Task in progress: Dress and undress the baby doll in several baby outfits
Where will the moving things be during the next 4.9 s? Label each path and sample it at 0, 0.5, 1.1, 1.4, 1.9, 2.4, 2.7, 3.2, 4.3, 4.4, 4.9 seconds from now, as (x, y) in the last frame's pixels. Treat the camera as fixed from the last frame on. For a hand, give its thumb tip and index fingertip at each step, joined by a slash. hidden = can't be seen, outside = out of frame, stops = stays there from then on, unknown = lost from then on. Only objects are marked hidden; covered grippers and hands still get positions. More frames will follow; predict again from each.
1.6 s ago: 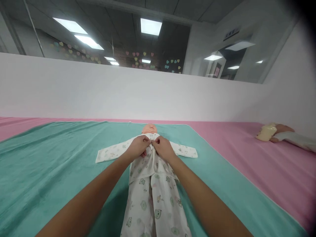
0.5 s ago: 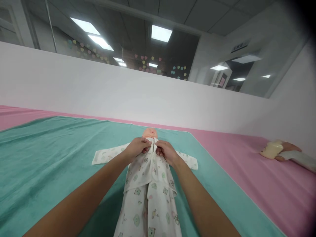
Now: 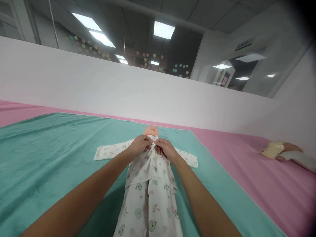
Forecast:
left hand: (153, 141)/(152, 145) (153, 144)/(152, 145) (153, 144)/(153, 145) (152, 144)/(153, 144) (151, 144)/(152, 142) (153, 144)/(153, 141) (151, 144)/(152, 140) (146, 141)/(148, 138) (146, 142)/(151, 136) (147, 142)/(151, 136) (147, 142)/(151, 139)
right hand: (155, 142)/(155, 147) (156, 144)/(156, 145) (156, 145)/(155, 144) (155, 146)/(155, 144) (155, 145)/(155, 144) (155, 145)/(154, 146) (156, 144)/(156, 146) (158, 140)/(159, 144) (153, 136)/(153, 139) (154, 137)/(155, 139) (154, 138)/(156, 141)

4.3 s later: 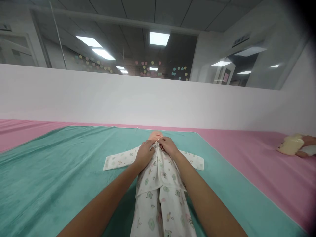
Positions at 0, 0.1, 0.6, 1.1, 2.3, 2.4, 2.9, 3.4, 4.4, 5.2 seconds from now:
left hand: (153, 148)/(156, 142) (153, 148)/(157, 142) (153, 148)/(157, 145) (152, 147)/(158, 143) (152, 147)/(156, 147) (152, 147)/(155, 147) (151, 147)/(155, 146) (151, 148)/(155, 144) (154, 145)/(153, 149) (158, 143)/(158, 142)

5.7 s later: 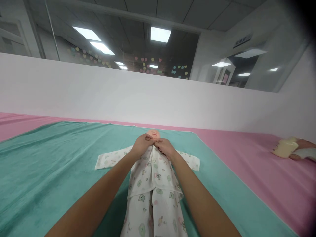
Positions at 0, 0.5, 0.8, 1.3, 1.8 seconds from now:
left hand: (154, 141)/(153, 139) (151, 143)/(152, 139) (154, 141)/(154, 145) (118, 159)/(119, 154) (107, 154)/(106, 150)
right hand: (154, 145)/(156, 147) (155, 144)/(159, 146) (157, 142)/(158, 145) (192, 160)/(193, 158) (201, 155)/(199, 160)

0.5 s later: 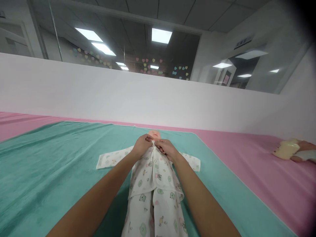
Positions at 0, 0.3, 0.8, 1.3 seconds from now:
left hand: (151, 143)/(153, 140) (155, 141)/(154, 145) (119, 159)/(120, 154) (108, 153)/(107, 150)
right hand: (155, 144)/(160, 147) (157, 142)/(159, 145) (192, 160)/(193, 159) (201, 156)/(200, 161)

